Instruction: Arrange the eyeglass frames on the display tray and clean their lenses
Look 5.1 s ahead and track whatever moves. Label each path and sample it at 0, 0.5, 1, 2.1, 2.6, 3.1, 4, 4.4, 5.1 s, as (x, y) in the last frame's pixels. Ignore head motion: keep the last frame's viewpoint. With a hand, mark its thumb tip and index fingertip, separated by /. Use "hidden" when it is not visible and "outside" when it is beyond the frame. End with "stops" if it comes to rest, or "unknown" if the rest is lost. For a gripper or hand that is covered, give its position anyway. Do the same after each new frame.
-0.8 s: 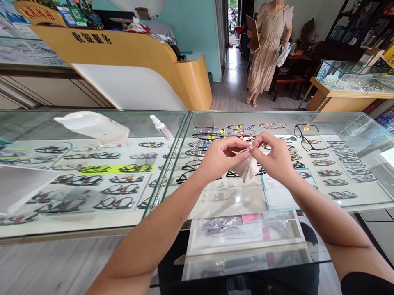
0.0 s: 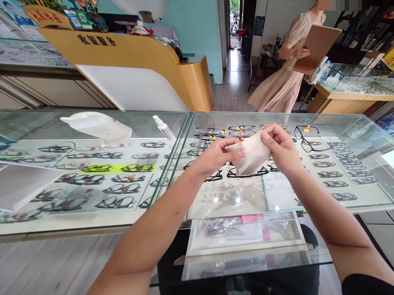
beige cleaning cloth: (249, 154) (253, 151) (247, 146) (253, 146) (253, 170) (252, 187) (145, 140) (139, 130) (184, 116)
small white spray bottle: (164, 129) (164, 129) (164, 129) (164, 129) (164, 129) (164, 129) (164, 129) (164, 129) (157, 103)
black eyeglasses with yellow tag: (304, 139) (304, 139) (304, 139) (304, 139) (304, 139) (304, 139) (304, 139) (312, 127) (317, 107)
left hand: (253, 154)/(241, 153) (243, 135)/(238, 142) (235, 129)/(228, 139) (246, 135)/(234, 145) (241, 147)/(251, 159) (261, 174)/(250, 170) (128, 132)/(125, 121) (159, 130)/(142, 121) (175, 105)/(168, 105)
right hand: (262, 131)/(265, 138) (272, 125)/(272, 134) (271, 131)/(271, 138) (275, 128)/(275, 134) (255, 141)/(258, 147) (250, 162)/(255, 163) (300, 138)/(303, 139) (308, 125)/(308, 128) (315, 106)/(317, 107)

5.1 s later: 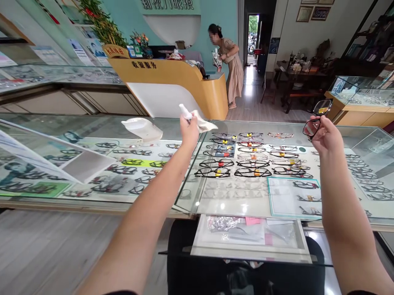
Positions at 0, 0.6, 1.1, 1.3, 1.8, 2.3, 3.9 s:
beige cleaning cloth: (204, 124) (237, 162) (229, 165) (232, 163) (240, 161) (196, 125) (177, 122)
small white spray bottle: (186, 113) (230, 132) (234, 140) (223, 135) (198, 123) (178, 114) (201, 131)
black eyeglasses with yellow tag: (318, 118) (276, 131) (254, 145) (255, 145) (263, 138) (269, 134) (273, 133)
left hand: (198, 115)/(192, 115) (219, 110)/(230, 144) (246, 130)/(237, 152) (245, 129)/(238, 151) (251, 138)/(242, 155) (186, 110)/(185, 116) (182, 113)/(181, 112)
right hand: (317, 117)/(320, 118) (278, 129)/(280, 135) (256, 145)/(260, 151) (258, 145)/(261, 150) (266, 138)/(268, 143) (271, 133)/(274, 139) (274, 130)/(277, 137)

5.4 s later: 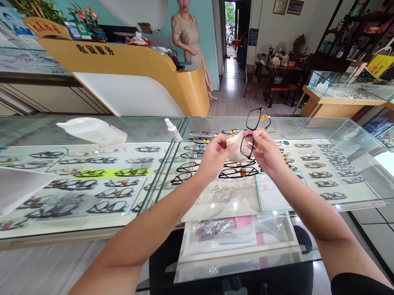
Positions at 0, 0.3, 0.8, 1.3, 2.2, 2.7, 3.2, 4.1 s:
beige cleaning cloth: (236, 147) (241, 143) (242, 155) (241, 155) (241, 161) (241, 164) (240, 162) (239, 171)
black eyeglasses with yellow tag: (252, 132) (251, 133) (249, 134) (248, 134) (243, 138) (244, 138) (243, 138) (240, 142)
left hand: (241, 143)/(226, 147) (246, 150)/(239, 155) (245, 151)/(241, 142) (247, 152)/(239, 139) (254, 158)/(243, 158) (253, 157)/(243, 164) (254, 162)/(246, 155) (248, 154)/(238, 160)
right hand: (251, 131)/(255, 138) (250, 132)/(252, 139) (249, 135)/(250, 139) (248, 134)/(250, 141) (247, 138)/(249, 145) (248, 135)/(249, 143) (247, 138)/(248, 144) (244, 145)/(245, 150)

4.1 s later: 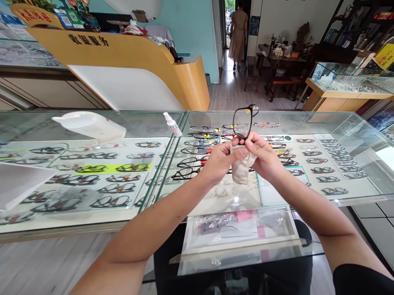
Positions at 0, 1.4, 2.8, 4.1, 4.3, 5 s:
beige cleaning cloth: (241, 166) (239, 160) (224, 144) (230, 147) (232, 146) (225, 150)
black eyeglasses with yellow tag: (243, 137) (247, 134) (237, 143) (238, 143) (238, 143) (235, 146)
left hand: (251, 149)/(240, 156) (246, 144)/(242, 155) (215, 113)/(229, 125) (240, 138)/(236, 136) (242, 140)/(236, 138) (236, 137)/(226, 134)
right hand: (246, 140)/(247, 145) (251, 134)/(251, 140) (237, 141)/(241, 149) (239, 142)/(243, 150) (239, 141)/(241, 149) (234, 150)/(240, 155)

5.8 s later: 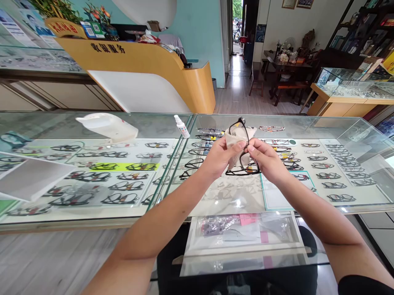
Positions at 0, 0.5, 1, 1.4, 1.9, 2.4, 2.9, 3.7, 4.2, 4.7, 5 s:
beige cleaning cloth: (237, 144) (232, 155) (236, 152) (237, 149) (229, 154) (235, 148) (225, 143) (218, 100) (209, 92) (176, 75) (182, 73)
black eyeglasses with yellow tag: (244, 146) (243, 153) (246, 150) (244, 149) (241, 155) (242, 152) (242, 149) (259, 101) (261, 87) (243, 56) (246, 53)
left hand: (247, 142)/(240, 141) (250, 147)/(235, 146) (235, 131)/(229, 145) (251, 151)/(241, 139) (237, 131)/(224, 151) (252, 151)/(235, 144) (214, 115)/(223, 134) (253, 121)/(240, 54) (252, 103)/(235, 52) (229, 80)/(197, 34) (230, 76)/(196, 28)
right hand: (248, 145)/(250, 153) (242, 153)/(245, 159) (245, 147)/(250, 156) (245, 147)/(250, 154) (239, 157)/(243, 163) (244, 152)/(248, 160) (246, 150)/(247, 156) (259, 87)/(265, 114) (284, 61)/(272, 88) (271, 80)/(291, 46) (274, 75)/(292, 43)

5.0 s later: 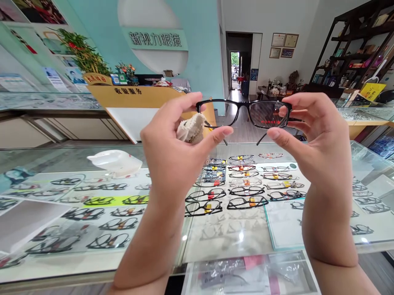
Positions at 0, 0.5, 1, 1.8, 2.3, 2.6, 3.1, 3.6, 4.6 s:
beige cleaning cloth: (191, 129) (196, 130) (189, 130) (196, 131) (196, 132) (197, 132) (197, 133) (194, 133) (183, 128)
black eyeglasses with yellow tag: (244, 112) (248, 109) (244, 106) (248, 103) (246, 105) (247, 107) (244, 108) (243, 108) (241, 104)
left hand: (231, 128)/(205, 97) (232, 124)/(206, 103) (231, 126)/(202, 100) (229, 119)/(205, 99) unknown
right hand: (267, 127)/(279, 105) (271, 126)/(285, 98) (271, 122)/(285, 101) (280, 117)/(292, 90) (277, 120)/(282, 95) (275, 121)/(279, 100) (272, 124)/(275, 105) (272, 124)/(273, 107) (265, 122)/(284, 93)

